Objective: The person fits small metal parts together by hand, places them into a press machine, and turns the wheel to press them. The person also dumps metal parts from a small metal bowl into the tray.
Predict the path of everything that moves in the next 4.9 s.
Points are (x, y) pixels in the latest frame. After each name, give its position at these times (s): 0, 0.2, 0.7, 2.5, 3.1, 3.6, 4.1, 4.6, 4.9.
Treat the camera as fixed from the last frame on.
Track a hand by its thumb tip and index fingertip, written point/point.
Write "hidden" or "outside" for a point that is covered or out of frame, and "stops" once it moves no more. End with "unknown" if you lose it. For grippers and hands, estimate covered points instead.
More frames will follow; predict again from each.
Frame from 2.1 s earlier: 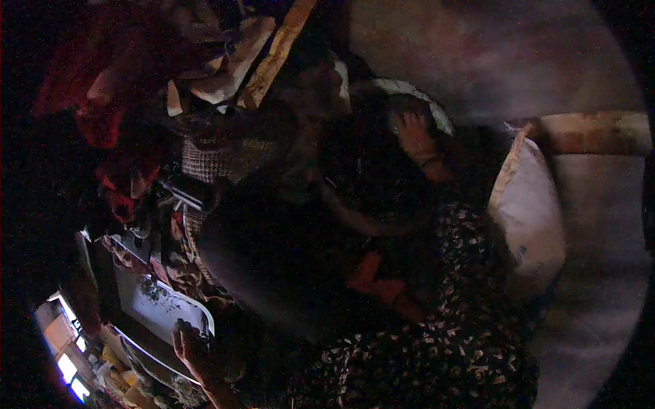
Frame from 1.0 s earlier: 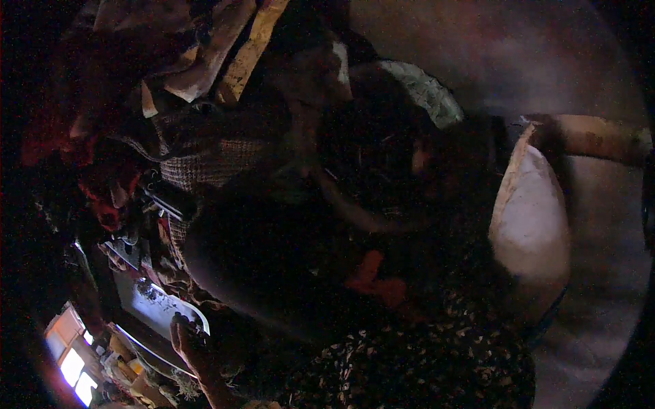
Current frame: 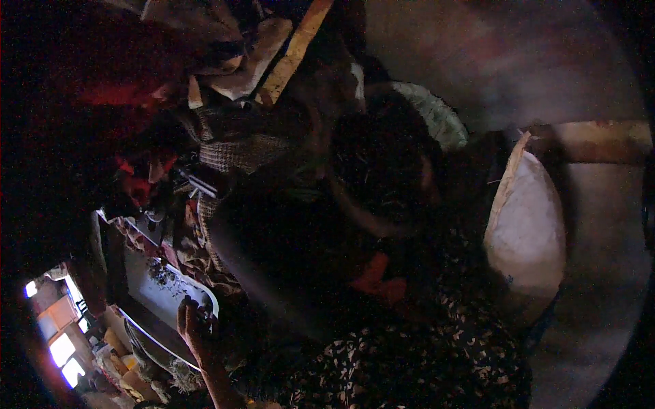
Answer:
small metal bowl: hidden hidden (431, 123) (363, 359) hidden hidden hidden hidden hidden
handful of small metal parts: (198, 311) (197, 309) (201, 300) (164, 347) (167, 361) (145, 342) (140, 325) (135, 308) (152, 342)
left hand: (190, 304)/(193, 300) (188, 303)/(190, 295) (191, 301)/(191, 290) (152, 347)/(151, 337) (152, 358)/(152, 350) (132, 338)/(132, 329) (145, 258)/(138, 253) (129, 303)/(131, 295) (141, 340)/(136, 325)

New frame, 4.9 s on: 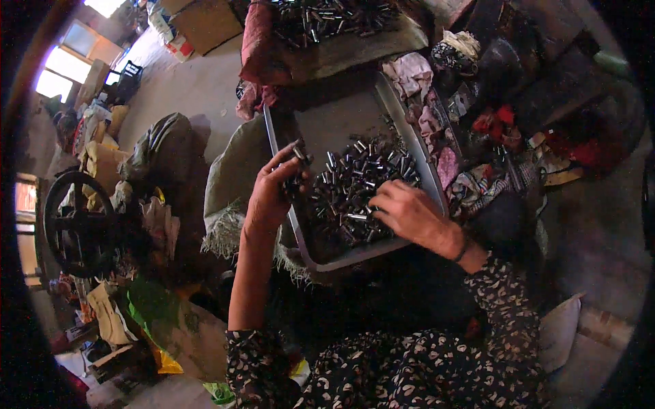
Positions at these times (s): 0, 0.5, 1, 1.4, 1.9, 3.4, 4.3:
handful of small metal parts: (297, 174) (311, 193) (345, 181) (344, 181) (343, 181) (357, 184) (424, 118)
left hand: (294, 159)/(299, 144) (314, 177)/(319, 171) (350, 168)/(352, 165) (351, 169)/(353, 168) (353, 166)/(355, 172) (374, 182)/(373, 185) (436, 109)/(435, 118)
right hand: (379, 214)/(375, 203) (364, 199)/(359, 192) (380, 158)/(373, 158) (377, 156)/(371, 158) (375, 158)/(370, 161) (398, 167)/(394, 159) (611, 122)/(626, 131)

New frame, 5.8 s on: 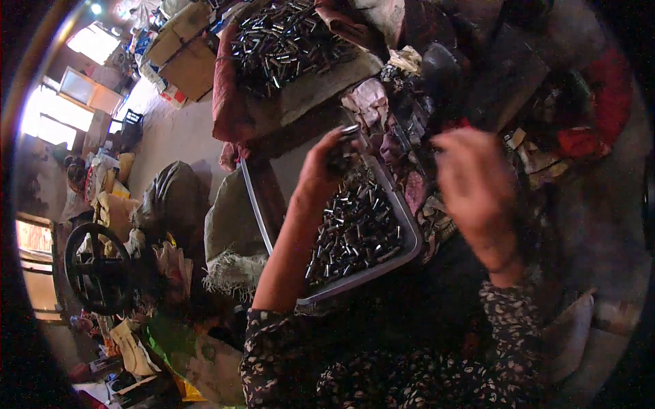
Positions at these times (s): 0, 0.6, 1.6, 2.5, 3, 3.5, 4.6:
handful of small metal parts: (343, 151) (255, 195) hidden (316, 187) (319, 192) (320, 192) (381, 186)
left hand: (337, 134)/(347, 131) (243, 180)/(252, 170) (321, 175)/(324, 167) (328, 180)/(330, 179) (333, 187)/(333, 183) (337, 188)/(335, 184) (397, 187)/(395, 188)
right hand: (451, 160)/(447, 141) (330, 175)/(329, 172) (355, 174)/(356, 165) (352, 172)/(353, 167) (350, 174)/(350, 172) (345, 174)/(347, 174) (570, 173)/(585, 163)

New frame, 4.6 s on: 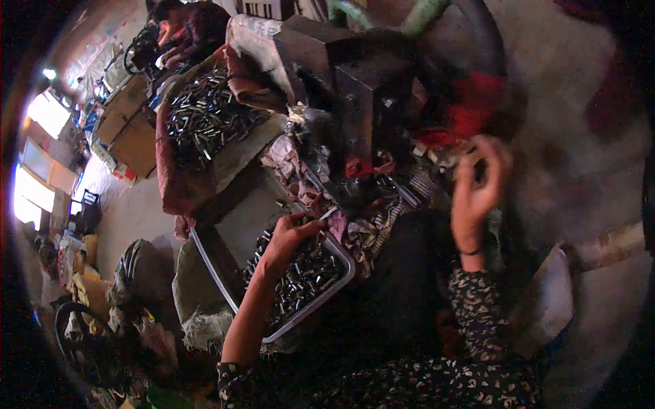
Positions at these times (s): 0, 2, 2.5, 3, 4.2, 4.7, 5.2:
green press handwheel with red cloth wrap: (450, 41) (489, 74) (454, 40) stops
handful of small metal parts: (307, 225) hidden (245, 227) (240, 241) (268, 234) (265, 239) (266, 239)
left hand: (320, 222)/(321, 223) (341, 155)/(340, 156) (229, 213)/(243, 209) (229, 225)/(237, 219) (275, 227)/(279, 223) (271, 232)/(274, 227) (274, 233)/(276, 228)
right hand: (463, 157)/(477, 142) (527, 102)/(531, 94) (308, 234)/(301, 229) (319, 237)/(306, 232) (291, 216)/(289, 207) (291, 221)/(289, 212) (291, 215)/(289, 215)

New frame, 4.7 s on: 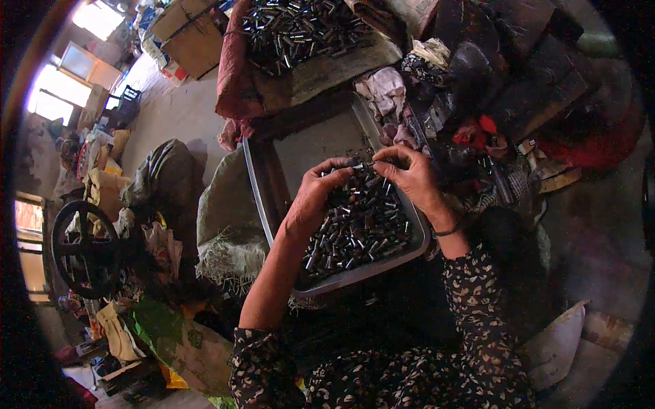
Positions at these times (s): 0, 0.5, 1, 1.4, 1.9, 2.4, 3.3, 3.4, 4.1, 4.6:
green press handwheel with red cloth wrap: (596, 72) (596, 72) (596, 72) (596, 72) (596, 72) (596, 72) (596, 72) (596, 72) (607, 77) (606, 105)
handful of small metal parts: (338, 178) (339, 178) (337, 179) (341, 191) (354, 193) (370, 189) (416, 169) (414, 166) (401, 133) hidden
left hand: (350, 172)/(353, 167) (353, 174)/(354, 168) (349, 174)/(352, 174) (351, 178)/(357, 177) (356, 169)/(365, 173) (386, 183)/(387, 186) (426, 157)/(426, 164) (427, 152)/(426, 160) (411, 118)/(410, 125) (438, 112)/(436, 122)
right hand: (377, 167)/(376, 156) (381, 161)/(375, 159) (378, 164)/(374, 160) (371, 165)/(369, 163) (376, 167)/(379, 161) (397, 169)/(393, 170) (619, 155)/(634, 158) (621, 148)/(635, 151) (607, 78)/(616, 76) (611, 111)/(626, 106)

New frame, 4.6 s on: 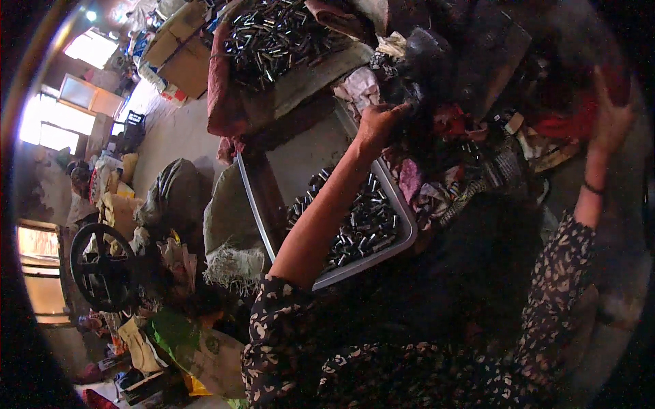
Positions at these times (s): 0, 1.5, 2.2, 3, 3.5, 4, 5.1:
green press handwheel with red cloth wrap: (578, 61) (562, 41) stops
left hand: (406, 105)/(408, 115) (314, 173)/(319, 165) (316, 174)/(320, 165) (331, 172)/(335, 172) (335, 178)/(339, 180) (334, 170)/(345, 172) (380, 126)/(382, 126)
right hand: (590, 69)/(607, 61) (351, 171)/(351, 158) (355, 162)/(355, 155) (353, 159)/(348, 160) (344, 166)/(342, 171) (482, 147)/(493, 128) (579, 44)/(594, 45)

